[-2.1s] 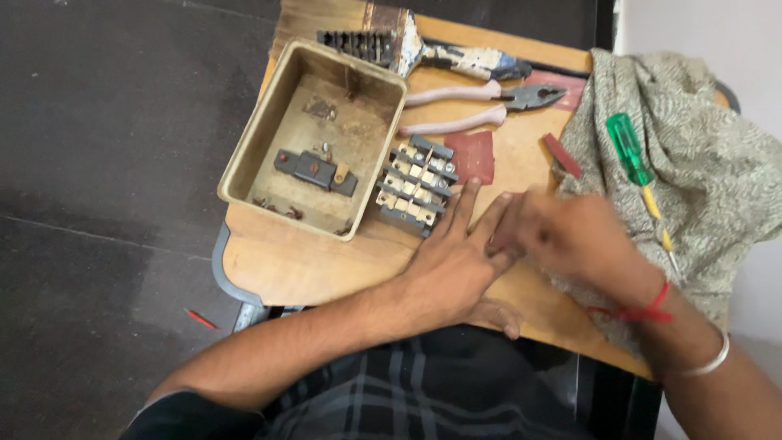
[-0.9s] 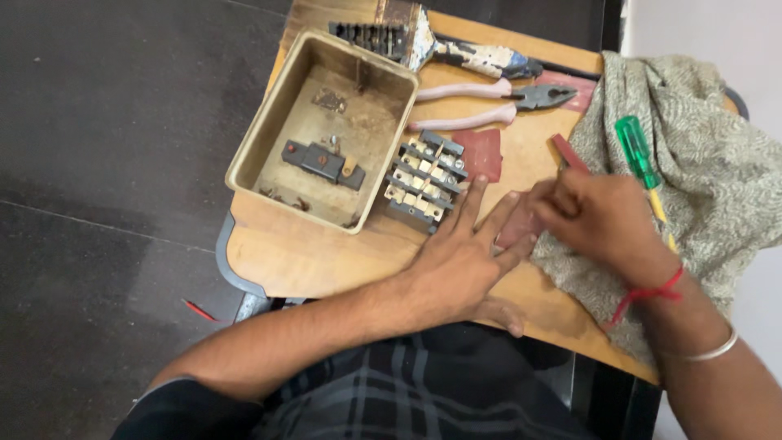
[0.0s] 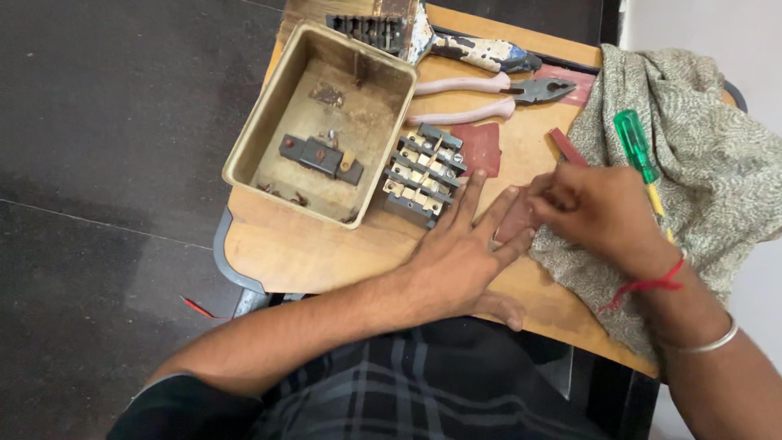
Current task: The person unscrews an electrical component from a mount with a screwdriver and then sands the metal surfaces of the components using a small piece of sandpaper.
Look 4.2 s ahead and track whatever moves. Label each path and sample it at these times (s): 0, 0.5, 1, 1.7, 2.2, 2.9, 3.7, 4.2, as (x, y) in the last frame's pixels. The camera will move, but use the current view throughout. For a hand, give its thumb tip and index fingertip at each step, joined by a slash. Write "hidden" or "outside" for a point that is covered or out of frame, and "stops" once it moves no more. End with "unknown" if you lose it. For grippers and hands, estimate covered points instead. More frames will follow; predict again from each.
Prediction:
small metal contact piece: hidden hidden hidden hidden (546, 186) (570, 184) hidden hidden
left hand: (520, 331)/(528, 231) (514, 329)/(521, 233) (521, 330)/(529, 231) (522, 326)/(528, 231) (525, 327)/(527, 228) (526, 297)/(529, 229) (519, 311)/(501, 243) (513, 324)/(513, 242)
right hand: (526, 218)/(551, 214) (525, 219)/(558, 213) (530, 205)/(567, 204) (543, 195)/(591, 200) (547, 194)/(588, 185) (589, 182)/(624, 188) (522, 222)/(562, 219) (530, 226)/(548, 216)

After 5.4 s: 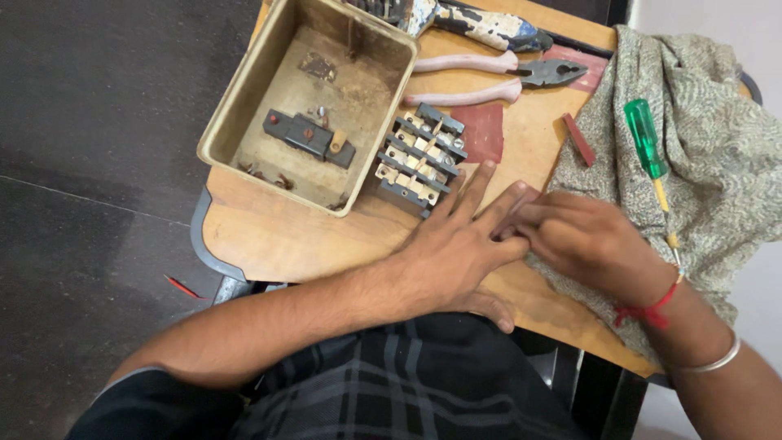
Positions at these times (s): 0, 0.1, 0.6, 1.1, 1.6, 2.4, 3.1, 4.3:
right hand: (522, 225)/(564, 235) (524, 227)/(561, 234) (523, 229)/(538, 224) (533, 242)/(560, 242) (579, 202)/(627, 208) (522, 236)/(558, 240) (523, 232)/(522, 217) (529, 243)/(550, 240)

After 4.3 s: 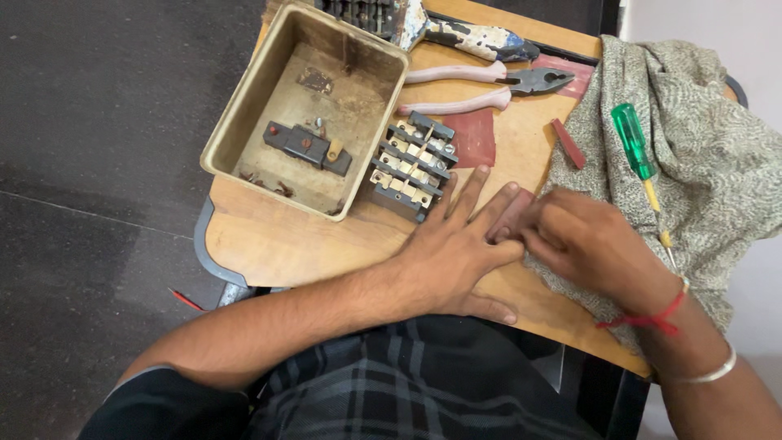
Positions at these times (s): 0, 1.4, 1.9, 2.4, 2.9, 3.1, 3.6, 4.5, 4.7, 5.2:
small metal contact piece: hidden (497, 221) (532, 219) (574, 216) (570, 224) (551, 219) (571, 221) (582, 217) (593, 220) (596, 223)
left hand: (509, 321)/(504, 255) (504, 311)/(502, 239) (498, 323)/(498, 224) (562, 233)/(555, 225) (561, 232)/(563, 227) (545, 222)/(546, 220) (561, 229)/(560, 233) (578, 226)/(583, 217) (584, 225)/(589, 217) (590, 226)/(584, 211)
right hand: (523, 240)/(543, 236) (513, 232)/(505, 211) (517, 226)/(507, 214) (591, 218)/(580, 203) (589, 227)/(575, 212) (589, 243)/(593, 216) (618, 230)/(599, 213) (593, 211)/(591, 222) (594, 218)/(586, 218) (610, 223)/(612, 203)

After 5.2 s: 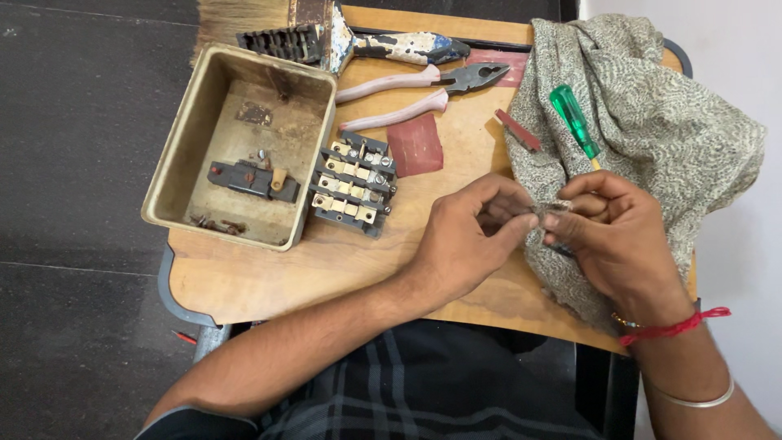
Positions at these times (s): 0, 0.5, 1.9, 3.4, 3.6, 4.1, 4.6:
small metal contact piece: (539, 216) (539, 212) (498, 221) hidden hidden hidden hidden
folded red sandpaper strip: (518, 130) (518, 130) (518, 130) (524, 215) (525, 220) (534, 220) (528, 224)
left hand: (532, 221)/(527, 205) (530, 217)/(535, 207) (482, 233)/(503, 210) (493, 237)/(510, 231) (497, 230)/(506, 230) (505, 231)/(516, 228) (505, 229)/(515, 222)
right hand: (559, 213)/(561, 192) (557, 206)/(563, 189) (508, 226)/(494, 235) (531, 237)/(545, 190) (531, 240)/(540, 198) (540, 241)/(555, 201) (534, 238)/(549, 201)

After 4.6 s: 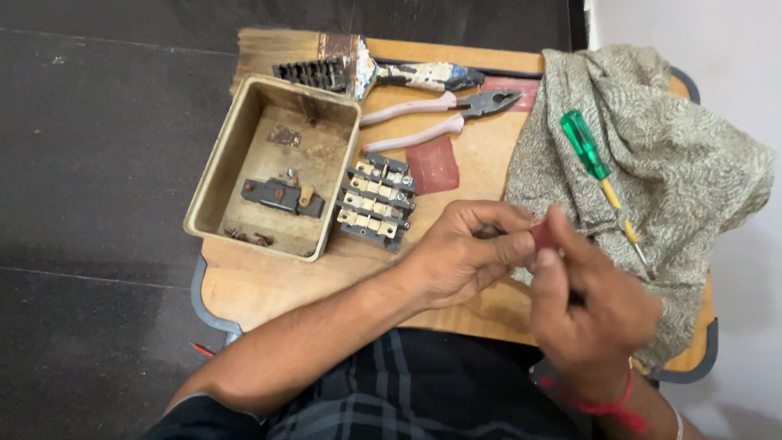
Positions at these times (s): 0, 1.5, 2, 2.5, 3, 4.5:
small metal contact piece: hidden (513, 208) (508, 211) (502, 214) (496, 216) (509, 241)
folded red sandpaper strip: (542, 235) (528, 220) (534, 227) (537, 237) (531, 230) (540, 252)
left hand: (521, 238)/(531, 232) (512, 227)/(525, 218) (510, 225)/(520, 230) (510, 240)/(523, 230) (511, 231)/(518, 232) (518, 260)/(520, 261)
right hand: (549, 245)/(563, 212) (543, 232)/(550, 217) (530, 230)/(549, 205) (525, 242)/(542, 215) (524, 247)/(561, 220) (528, 257)/(548, 236)

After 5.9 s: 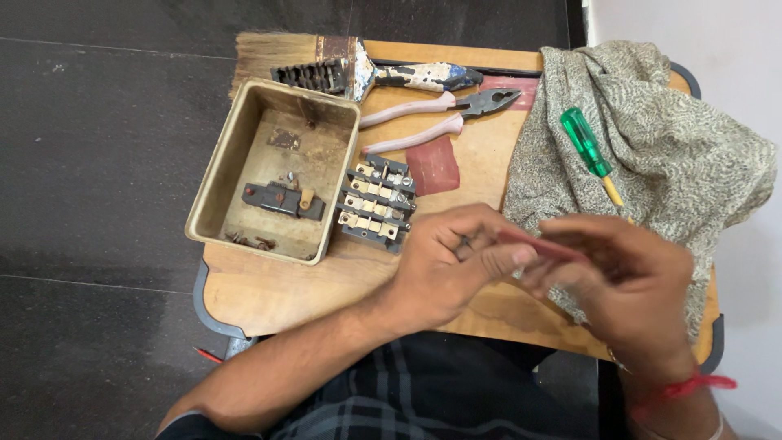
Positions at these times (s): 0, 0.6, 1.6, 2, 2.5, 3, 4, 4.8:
folded red sandpaper strip: (541, 247) (530, 223) (560, 228) (554, 238) (538, 230) (555, 245) (566, 239) (520, 230)
left hand: (517, 257)/(526, 250) (525, 241)/(521, 220) (511, 263)/(534, 214) (504, 280)/(526, 227) (498, 264)/(504, 221) (507, 261)/(525, 230) (533, 255)/(530, 239) (454, 185)/(522, 170)
right hand: (538, 266)/(546, 227) (569, 218)/(562, 223) (547, 245)/(545, 238) (539, 253)/(538, 250) (529, 245)/(522, 230) (539, 251)/(549, 225) (544, 258)/(550, 226) (513, 252)/(528, 241)

